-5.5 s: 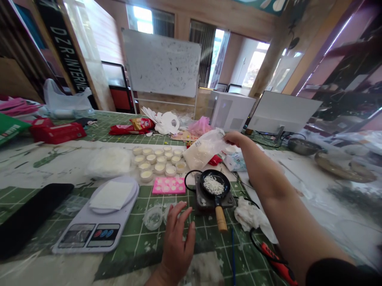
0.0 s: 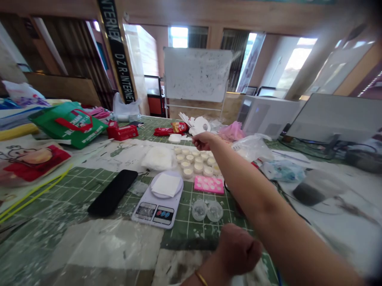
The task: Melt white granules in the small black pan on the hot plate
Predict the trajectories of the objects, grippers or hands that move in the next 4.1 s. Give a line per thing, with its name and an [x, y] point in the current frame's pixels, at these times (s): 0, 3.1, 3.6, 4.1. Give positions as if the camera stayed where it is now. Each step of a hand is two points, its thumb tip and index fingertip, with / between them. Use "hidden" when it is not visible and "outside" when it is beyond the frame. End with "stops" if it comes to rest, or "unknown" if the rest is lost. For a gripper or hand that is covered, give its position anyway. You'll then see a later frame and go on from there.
white plastic scoop: [177, 138] hidden [165, 157] [176, 142]

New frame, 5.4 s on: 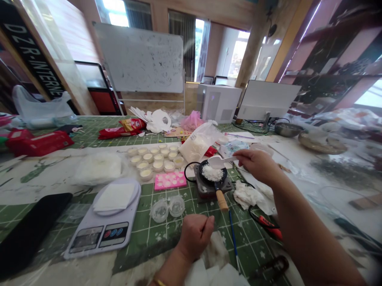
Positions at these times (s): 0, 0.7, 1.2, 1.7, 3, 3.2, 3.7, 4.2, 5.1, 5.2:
small black pan with wooden handle: [213, 173] [213, 173] [213, 173] [213, 173] [215, 172] [214, 167] [118, 193] [110, 198] stops
white plastic scoop: [217, 161] [224, 149] hidden hidden hidden hidden hidden hidden hidden hidden
left hand: [211, 218]/[206, 235] [210, 218]/[206, 235] [210, 219]/[206, 236] [210, 219]/[205, 235] [220, 185]/[226, 199] [218, 185]/[221, 200] [102, 232]/[93, 259] [100, 227]/[92, 247] [80, 230]/[97, 244] [90, 227]/[104, 239]
right hand: [238, 157]/[233, 157] [244, 150]/[244, 152] unknown

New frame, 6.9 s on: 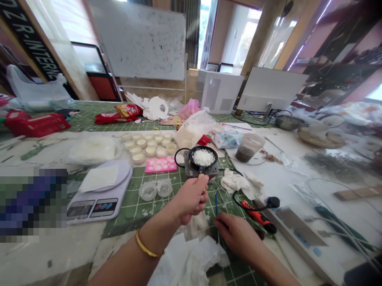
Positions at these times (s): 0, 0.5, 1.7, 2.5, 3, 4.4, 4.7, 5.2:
small crumpled white tissue: [209, 254] [209, 254] [225, 215] [234, 185] stops
large wrinkled white tissue: hidden hidden [202, 283] [202, 283] [190, 268] outside [219, 271] [233, 236]
stack of flat white tissues: [173, 262] [173, 262] [173, 262] [173, 262] outside outside outside outside
left hand: [208, 175]/[206, 189] [209, 176]/[208, 190] [196, 196]/[217, 194] [179, 209]/[204, 213] outside/[165, 285] outside/[200, 273] [222, 247]/[217, 232] [195, 229]/[196, 229]
right hand: [217, 221]/[217, 228] [218, 220]/[219, 228] [237, 223]/[228, 214] [242, 174]/[244, 167] [210, 267]/[209, 266] [229, 246]/[228, 246] [228, 249]/[216, 235] [255, 213]/[246, 211]

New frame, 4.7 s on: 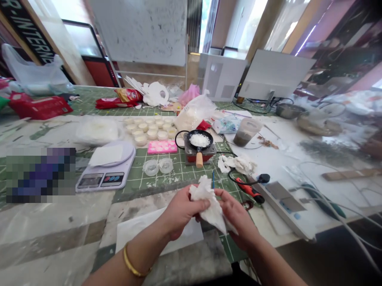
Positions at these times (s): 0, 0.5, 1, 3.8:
large wrinkled white tissue: [208, 202] [222, 186] [230, 184] [229, 183]
left hand: [214, 203]/[210, 195] [192, 193]/[193, 194] [222, 198]/[230, 188] [222, 183]/[227, 162]
right hand: [219, 203]/[210, 197] [245, 180]/[237, 180] [237, 197]/[230, 189] [243, 176]/[217, 167]

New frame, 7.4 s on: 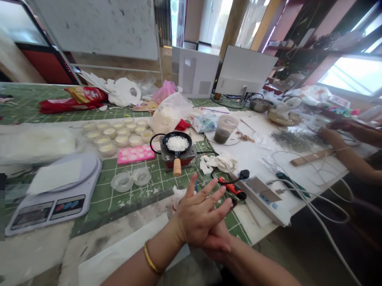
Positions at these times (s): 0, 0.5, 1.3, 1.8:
large wrinkled white tissue: [179, 198] [184, 234] [212, 218] [213, 217]
left hand: [231, 249]/[232, 201] [216, 205]/[217, 191] [176, 171]/[159, 171] [176, 170]/[168, 175]

